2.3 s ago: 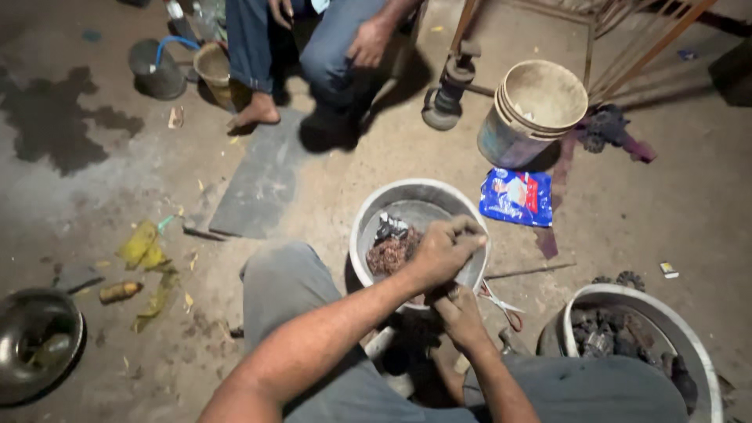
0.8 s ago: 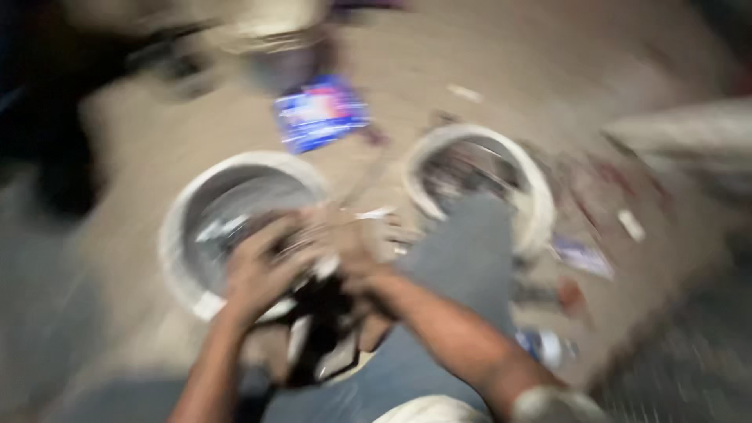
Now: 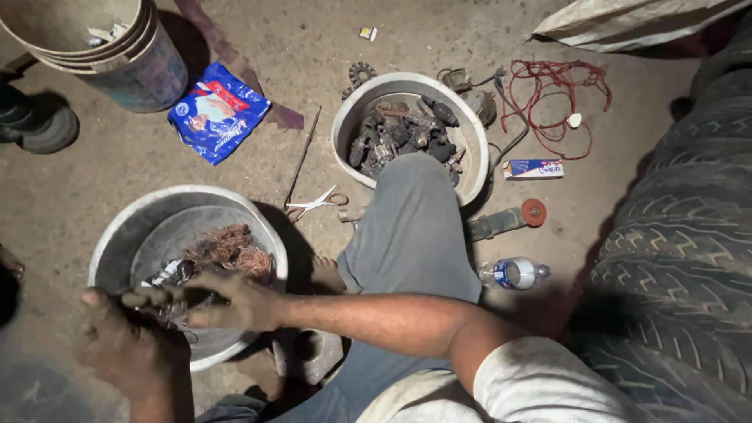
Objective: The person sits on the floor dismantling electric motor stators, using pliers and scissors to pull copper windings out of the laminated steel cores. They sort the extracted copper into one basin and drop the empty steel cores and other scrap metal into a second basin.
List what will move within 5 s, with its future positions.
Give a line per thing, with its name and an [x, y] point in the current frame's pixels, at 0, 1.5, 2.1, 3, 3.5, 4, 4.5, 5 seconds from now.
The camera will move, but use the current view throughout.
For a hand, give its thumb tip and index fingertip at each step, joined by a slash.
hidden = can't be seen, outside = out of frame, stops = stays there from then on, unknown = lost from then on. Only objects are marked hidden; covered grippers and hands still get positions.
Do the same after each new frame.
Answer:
round motor stator with copper windings: [159, 313] [183, 300] [245, 300] [126, 308] [46, 286] [30, 262] [15, 276] [152, 282]
orange-handled scissors: [317, 203] [317, 203] [317, 203] [317, 203] [299, 207] [295, 208] [287, 213] [143, 324]
left hand: [92, 293]/[149, 301] [192, 295]/[164, 268] [197, 281]/[200, 261] [93, 299]/[85, 298] [46, 287]/[29, 271] [29, 264]/[23, 248] [3, 272]/outside [129, 274]/[141, 263]
right hand: [204, 322]/[190, 286] [196, 288]/[206, 298] [233, 260]/[220, 266] [273, 164]/[272, 171] [305, 208]/[314, 197] [304, 211]/[308, 205] [291, 211]/[298, 200] [144, 313]/[114, 311]

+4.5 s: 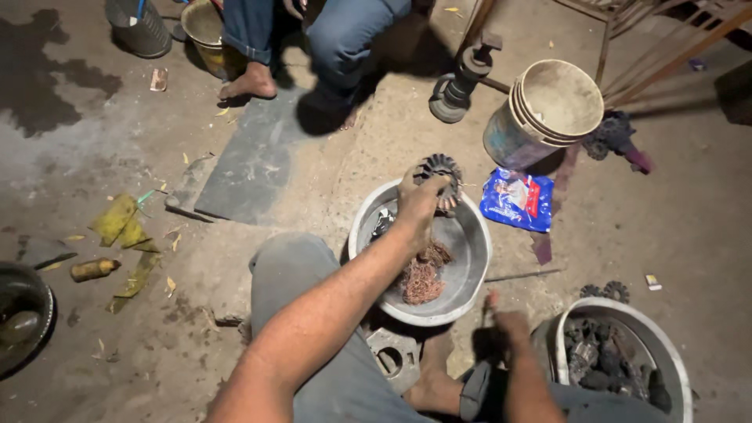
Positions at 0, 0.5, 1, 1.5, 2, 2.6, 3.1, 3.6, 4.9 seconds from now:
round motor stator with copper windings: [437, 183] [437, 248] [427, 239] [428, 215] [431, 235] [428, 238] [424, 242] [418, 245] [442, 230]
orange-handled scissors: [490, 305] [448, 276] [429, 290] [459, 312] [453, 296] [453, 292] [448, 295] [440, 298] [537, 302]
left hand: [445, 181]/[436, 168] [441, 234]/[446, 236] [445, 242]/[440, 231] [433, 217]/[431, 205] [436, 242]/[439, 224] [427, 245]/[437, 229] [424, 251]/[434, 235] [416, 247]/[417, 224] [433, 206]/[442, 206]
right hand: [497, 309]/[506, 310] [455, 272]/[460, 258] [414, 319]/[432, 283] [444, 332]/[439, 304] [438, 301]/[435, 301] [453, 301]/[432, 297] [444, 305]/[427, 299] [432, 296]/[425, 308] [515, 309]/[526, 290]

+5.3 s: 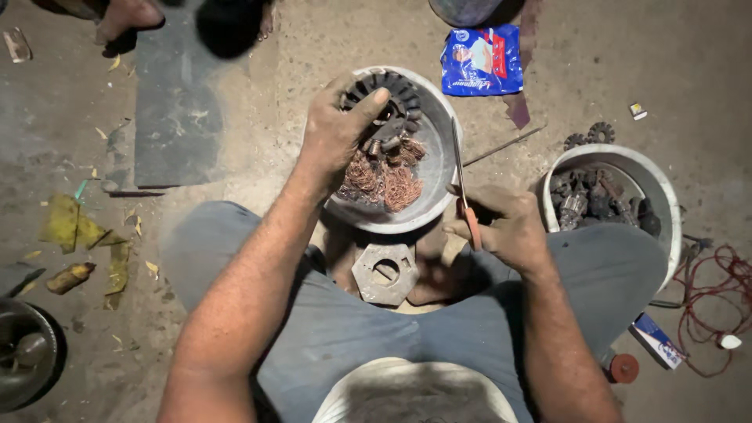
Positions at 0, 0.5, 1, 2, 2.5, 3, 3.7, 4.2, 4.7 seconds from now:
round motor stator with copper windings: [382, 108] [392, 127] [395, 134] [402, 138] [434, 137] [427, 146] [433, 167] [383, 124] [395, 129]
orange-handled scissors: [463, 197] [456, 211] [464, 220] [446, 200] [461, 188] [458, 195] [451, 224] [477, 187] [459, 209]
left hand: [383, 96]/[382, 85] [382, 92]/[395, 105] [393, 103]/[398, 115] [399, 100]/[409, 122] [417, 100]/[445, 101] [413, 103]/[455, 104] [431, 138]/[468, 137] [343, 97]/[401, 67] [373, 120]/[424, 69]
right hand: [453, 227]/[461, 193] [480, 246]/[443, 228] [493, 250]/[449, 237] [438, 224]/[446, 196] [446, 216]/[447, 196] [442, 217]/[442, 202] [440, 254]/[440, 239] [459, 200]/[481, 187] [458, 219]/[465, 212]

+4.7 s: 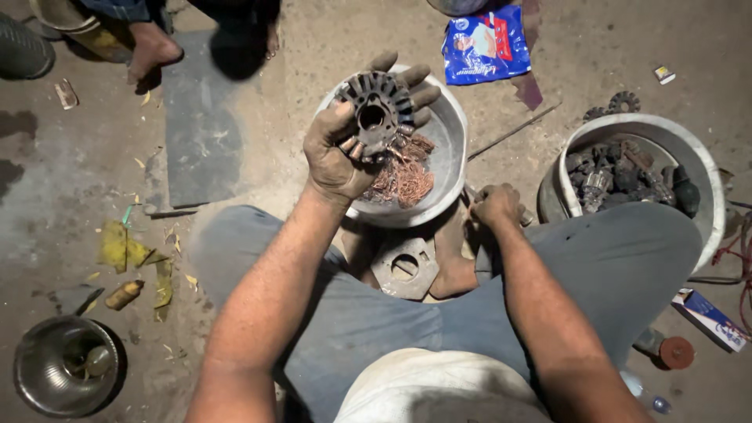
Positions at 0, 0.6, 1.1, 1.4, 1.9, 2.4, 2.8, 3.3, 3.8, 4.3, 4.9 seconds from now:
round motor stator with copper windings: [372, 115] [380, 131] [397, 148] [398, 144] [407, 149] [387, 142] [388, 145] [391, 146] [415, 145] [420, 129] [430, 132]
orange-handled scissors: [472, 196] hidden hidden hidden hidden [485, 207] stops
left hand: [346, 109]/[395, 55] [362, 139]/[400, 75] [378, 145]/[422, 101] [385, 142]/[419, 100] [390, 142]/[415, 105] [356, 125]/[392, 104] [356, 127]/[393, 113] [361, 124]/[375, 107] [399, 126]/[411, 119] [381, 117]/[401, 114] [402, 119]/[419, 124]
right hand: [471, 206]/[479, 199] [421, 174]/[415, 157] [416, 182]/[411, 166] [426, 167]/[425, 160] [440, 168]/[436, 165] [436, 172]/[431, 172] [427, 167]/[424, 160] [431, 179]/[434, 183] [461, 166]/[462, 165] [467, 149]/[456, 130] [411, 171]/[433, 138]

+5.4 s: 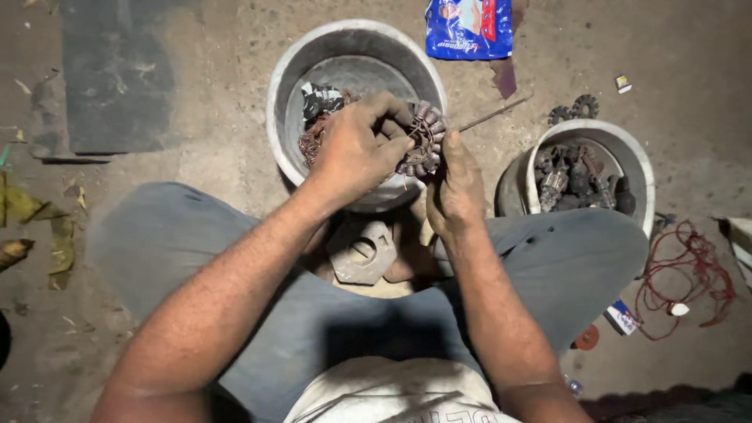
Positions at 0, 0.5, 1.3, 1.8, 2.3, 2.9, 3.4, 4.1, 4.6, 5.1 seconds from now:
round motor stator with copper windings: [417, 139] [417, 151] [414, 139] [384, 119] [372, 62] [379, 77] [362, 86] [396, 99] [420, 132] [420, 141]
orange-handled scissors: [454, 199] [454, 199] [454, 199] hidden hidden [532, 89] [437, 154] [510, 153] [526, 159] [522, 149]
left hand: [409, 143]/[405, 125] [418, 141]/[415, 117] [418, 139]/[416, 128] [377, 91]/[370, 88] [369, 46]/[372, 35] [325, 23]/[385, 37] [320, 29]/[371, 45] [402, 105]/[398, 71] [418, 104]/[422, 106] [427, 122]/[423, 124]
right hand: [457, 132]/[421, 120] [469, 130]/[420, 120] [460, 138]/[440, 132] [437, 170]/[453, 168] [422, 173]/[441, 173] [518, 103]/[519, 98] [433, 158]/[455, 112] [486, 144]/[472, 140] [494, 150]/[485, 139] [492, 147]/[474, 146]

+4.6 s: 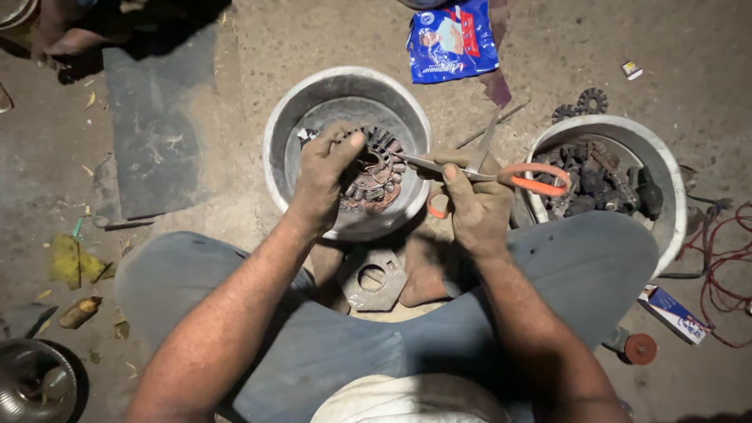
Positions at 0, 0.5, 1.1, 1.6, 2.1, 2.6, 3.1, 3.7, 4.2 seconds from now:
round motor stator with copper windings: [370, 165] [370, 173] [374, 175] [367, 153] [379, 166] [386, 175] [388, 175] [402, 186] [387, 172]
orange-handled scissors: [476, 175] [470, 166] [455, 196] [417, 195] [452, 176] [454, 211] [461, 215] [477, 172] [482, 189]
left hand: [360, 140]/[369, 140] [372, 155]/[372, 156] [381, 158]/[379, 157] [373, 128]/[360, 126] [378, 130]/[376, 145] [392, 192]/[395, 141] [399, 204]/[394, 147] [400, 205]/[398, 175] [397, 191]/[383, 145]
right hand: [449, 169]/[441, 159] [447, 166]/[430, 169] [422, 198]/[418, 182] [401, 187]/[393, 177] [426, 172]/[421, 167] [421, 189]/[427, 180] [421, 188]/[424, 182] [451, 169]/[448, 170] [455, 181]/[453, 177]

